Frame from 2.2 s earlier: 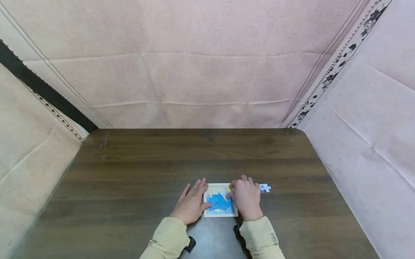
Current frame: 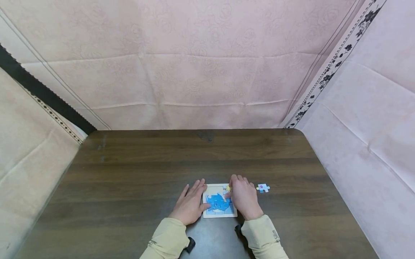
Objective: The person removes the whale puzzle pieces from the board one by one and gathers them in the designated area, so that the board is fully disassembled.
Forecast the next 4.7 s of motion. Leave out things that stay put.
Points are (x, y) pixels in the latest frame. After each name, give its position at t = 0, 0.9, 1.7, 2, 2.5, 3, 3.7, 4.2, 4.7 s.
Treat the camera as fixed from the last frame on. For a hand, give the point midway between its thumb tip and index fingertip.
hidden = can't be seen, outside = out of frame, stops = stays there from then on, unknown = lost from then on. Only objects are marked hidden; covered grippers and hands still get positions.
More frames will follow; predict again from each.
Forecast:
corner puzzle piece with yellow sun: (228, 189) (228, 189) (264, 179) (275, 184) (276, 186) stops
right hand: (226, 193) (225, 191) (266, 179) (277, 182) stops

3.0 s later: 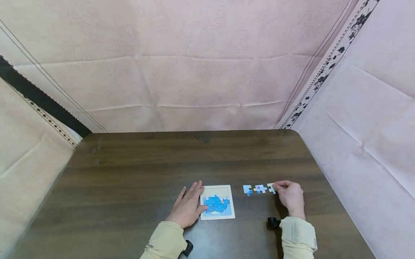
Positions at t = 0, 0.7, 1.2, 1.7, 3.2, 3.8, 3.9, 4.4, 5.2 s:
right hand: (273, 185) (273, 185) (273, 186) (272, 185) (206, 201) stops

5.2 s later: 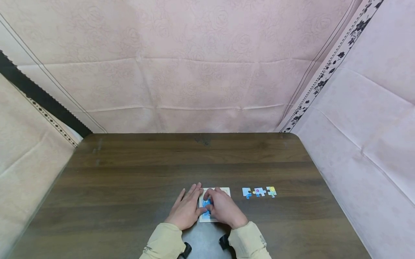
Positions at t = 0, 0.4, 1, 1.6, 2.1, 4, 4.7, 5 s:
blue edge puzzle piece with white stripe: (207, 203) (207, 203) (207, 202) (207, 203) (209, 202) (248, 205) stops
right hand: (205, 204) (205, 203) (205, 202) (205, 202) (208, 199) (249, 204) stops

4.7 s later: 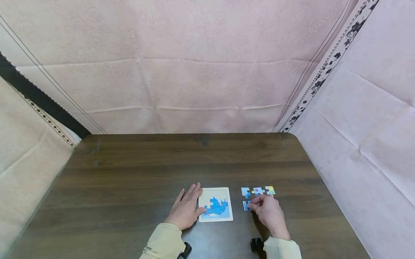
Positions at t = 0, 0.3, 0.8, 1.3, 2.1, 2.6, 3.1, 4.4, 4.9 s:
right hand: (249, 205) (249, 206) (249, 206) (250, 200) (210, 199) (209, 202) (209, 202) stops

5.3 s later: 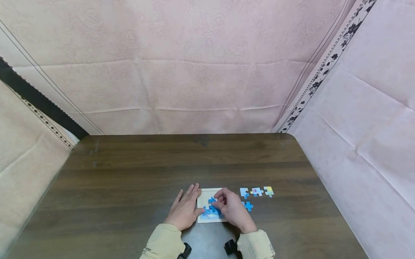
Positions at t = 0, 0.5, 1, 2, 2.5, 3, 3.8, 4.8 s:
solid blue inner puzzle piece: (213, 202) (213, 202) (214, 202) (243, 199) (264, 203) (260, 204) stops
right hand: (212, 201) (213, 199) (214, 198) (244, 195) (265, 201) (261, 203) stops

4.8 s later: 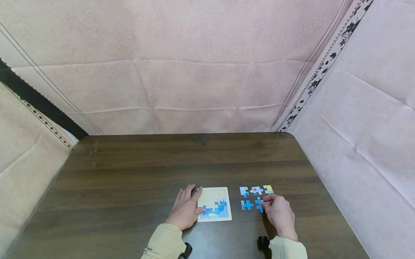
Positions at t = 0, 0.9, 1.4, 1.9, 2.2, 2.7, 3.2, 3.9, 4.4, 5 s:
right hand: (261, 203) (247, 195) (222, 199) (218, 205) (219, 206) (219, 205) (219, 205) (220, 204) stops

